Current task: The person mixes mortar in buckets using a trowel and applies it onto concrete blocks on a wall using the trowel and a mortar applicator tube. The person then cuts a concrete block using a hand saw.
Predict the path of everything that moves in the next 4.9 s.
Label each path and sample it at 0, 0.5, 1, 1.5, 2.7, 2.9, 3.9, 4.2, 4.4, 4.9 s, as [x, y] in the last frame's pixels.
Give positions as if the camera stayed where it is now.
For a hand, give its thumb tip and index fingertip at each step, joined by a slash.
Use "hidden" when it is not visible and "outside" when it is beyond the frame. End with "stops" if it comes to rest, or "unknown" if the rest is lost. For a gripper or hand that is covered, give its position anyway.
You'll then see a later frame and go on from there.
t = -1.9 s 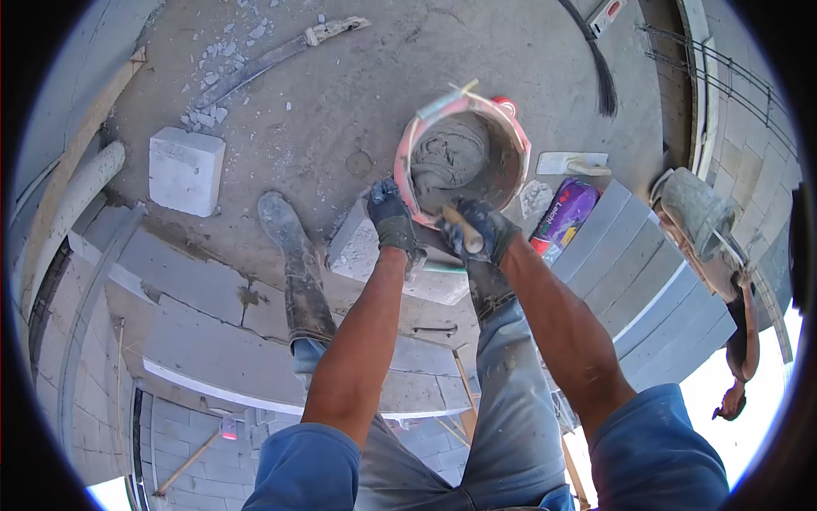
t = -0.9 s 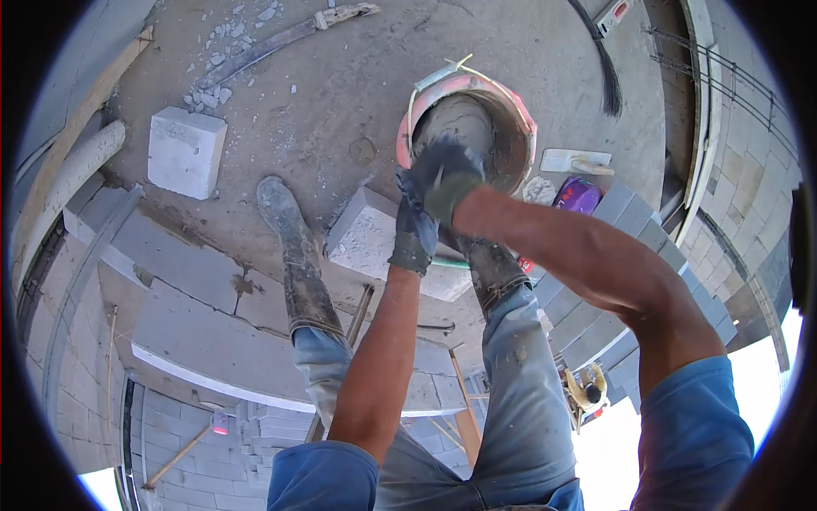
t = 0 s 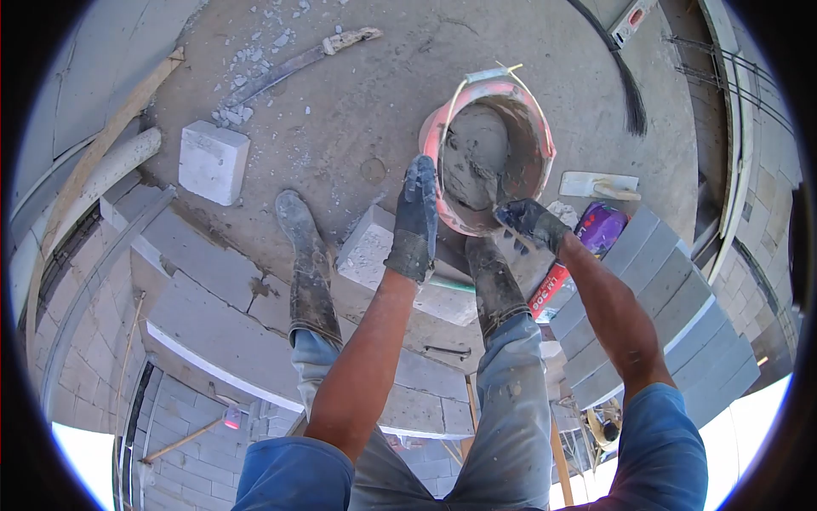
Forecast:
wooden-handled trowel: [490, 192] [469, 211] [411, 205] [179, 270] [140, 279] [143, 276] [134, 283] [130, 282] [138, 273] [164, 264]
red mortar bucket: [486, 153] [449, 155] stops
left hand: [430, 175]/[431, 162] [367, 156]/[396, 156] [208, 275]/[186, 266] [147, 354]/[156, 351] [153, 338]/[154, 337] stops
right hand: [494, 217]/[495, 225] [491, 237]/[496, 239] [443, 260]/[453, 260] [202, 294]/[204, 287] [141, 275]/[155, 283] [143, 266]/[159, 278] [145, 289]/[142, 276] [143, 288]/[138, 277] [150, 280]/[153, 272] [172, 269]/[173, 258]

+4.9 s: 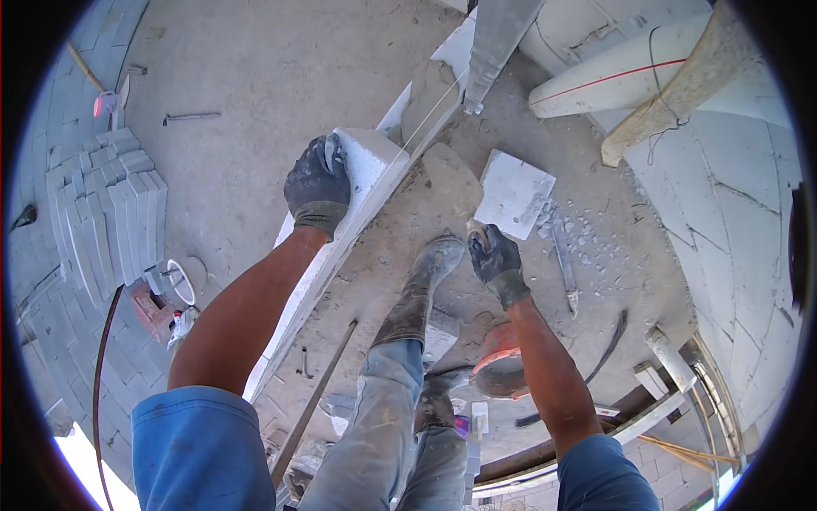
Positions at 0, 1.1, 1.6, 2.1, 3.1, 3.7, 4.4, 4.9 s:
wooden-handled trowel: [460, 194] [511, 380] [500, 383] [541, 354] [514, 67] [510, 71] [488, 55] [514, 96]
left hand: [336, 149]/[323, 138] [317, 127]/[305, 126] [314, 130]/[305, 120] [336, 142]/[324, 137] [334, 147]/[324, 138] [330, 147]/[321, 138] stops
right hand: [472, 237]/[478, 230] [508, 394]/[510, 393] [506, 405]/[509, 399] [535, 388]/[546, 382] [537, 114]/[539, 107] [527, 114]/[526, 97] [499, 88]/[509, 71] [529, 133]/[534, 116]

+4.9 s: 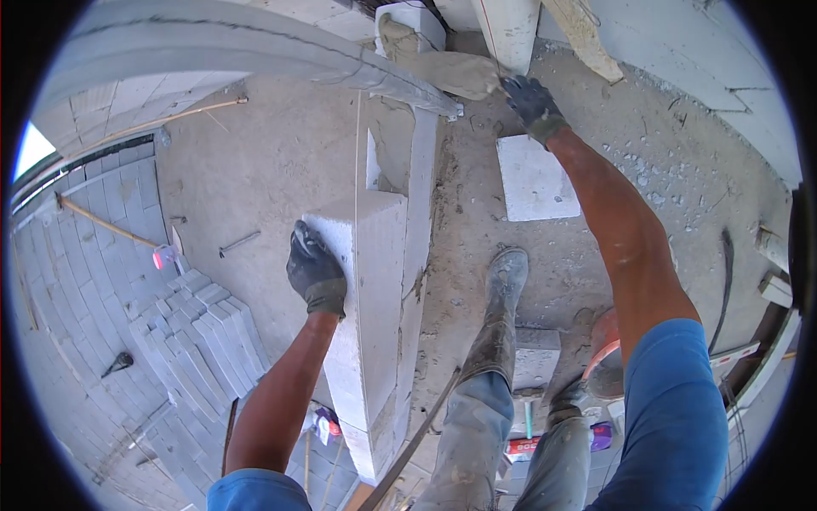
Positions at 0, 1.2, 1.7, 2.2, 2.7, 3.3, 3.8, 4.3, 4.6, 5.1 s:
wooden-handled trowel: [470, 77] [325, 98] [321, 185] [299, 162] [426, 265] [340, 138] [361, 176] [403, 145] [402, 173] [395, 209]
right hand: [511, 102]/[502, 82] [323, 96]/[333, 81] [324, 174]/[335, 163] [285, 133]/[278, 151] [467, 307]/[485, 280] [359, 134]/[358, 150] [398, 163]/[391, 190] [447, 155]/[444, 142] [448, 162]/[437, 146] [447, 194]/[422, 175]

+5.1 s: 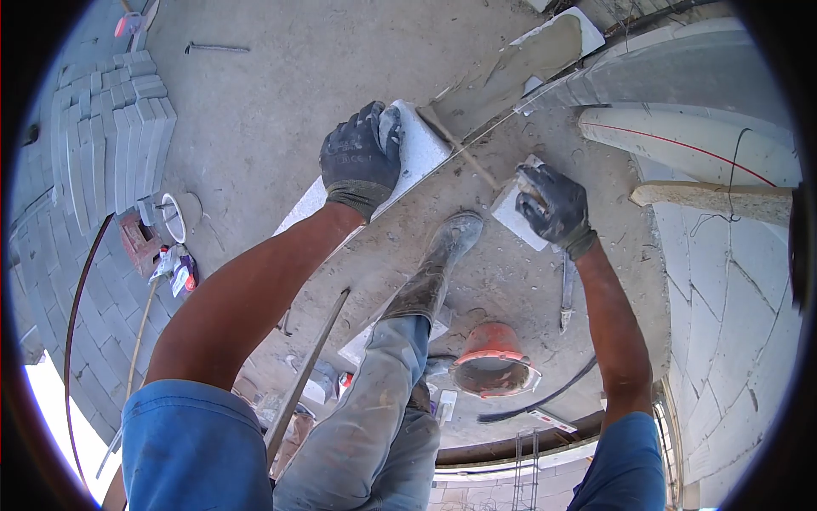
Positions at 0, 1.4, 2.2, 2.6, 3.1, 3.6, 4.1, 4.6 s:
wooden-handled trowel: [475, 166] [502, 185] [460, 212] [495, 96] [466, 144] [460, 151] [440, 168] [459, 148]
right hand: [524, 196]/[523, 169] [535, 247]/[535, 235] [511, 260]/[522, 240] [524, 122]/[515, 138] [513, 181]/[489, 189] [521, 211]/[488, 218] [496, 233]/[473, 219] [489, 219]/[467, 211]

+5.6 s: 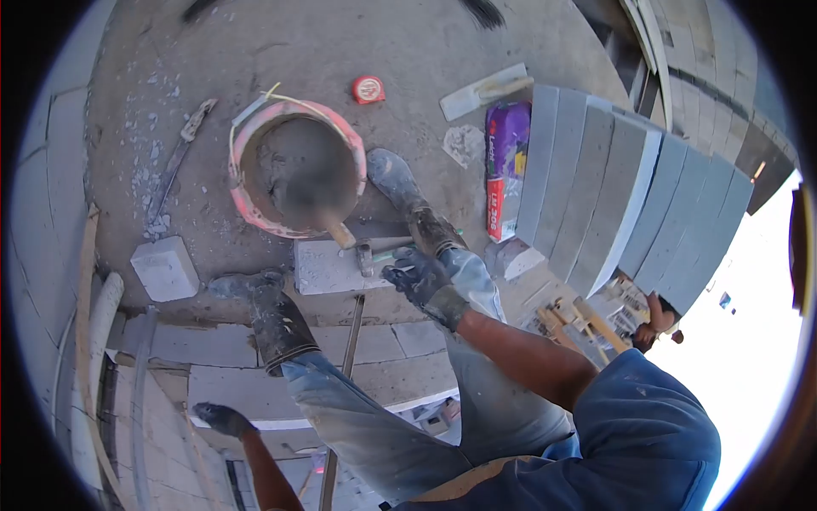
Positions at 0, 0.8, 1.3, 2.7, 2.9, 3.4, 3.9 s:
machete with pale handle: [176, 160] [176, 160] [176, 160] [175, 185] [176, 283] [193, 363] [220, 462]
left hand: [210, 404]/[202, 400] [352, 449]/[331, 423] [384, 372]/[332, 360] [246, 343]/[244, 340] [234, 351]/[238, 345] [230, 397]/[230, 385] [230, 463]/[239, 462]
right hand: [401, 261]/[398, 258] [536, 339]/[527, 316] [501, 274]/[499, 263] [196, 177]/[191, 171] [211, 305]/[213, 300] [223, 384]/[227, 379] [222, 432]/[199, 420]

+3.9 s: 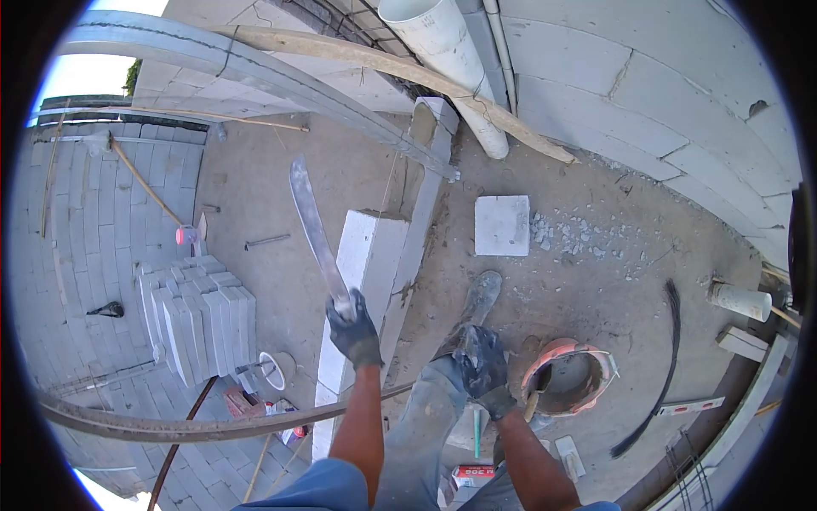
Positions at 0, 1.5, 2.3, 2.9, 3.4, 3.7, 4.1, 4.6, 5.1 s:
machete with pale handle: [319, 245] [352, 149] [364, 146] stops
left hand: [354, 297]/[344, 300] [358, 196]/[354, 193] [363, 188]/[359, 184] stops
right hand: [459, 357]/[470, 330] [467, 385]/[478, 374] [460, 387]/[471, 377] [457, 388]/[469, 376] [456, 388]/[467, 377] [460, 369]/[467, 357] stops

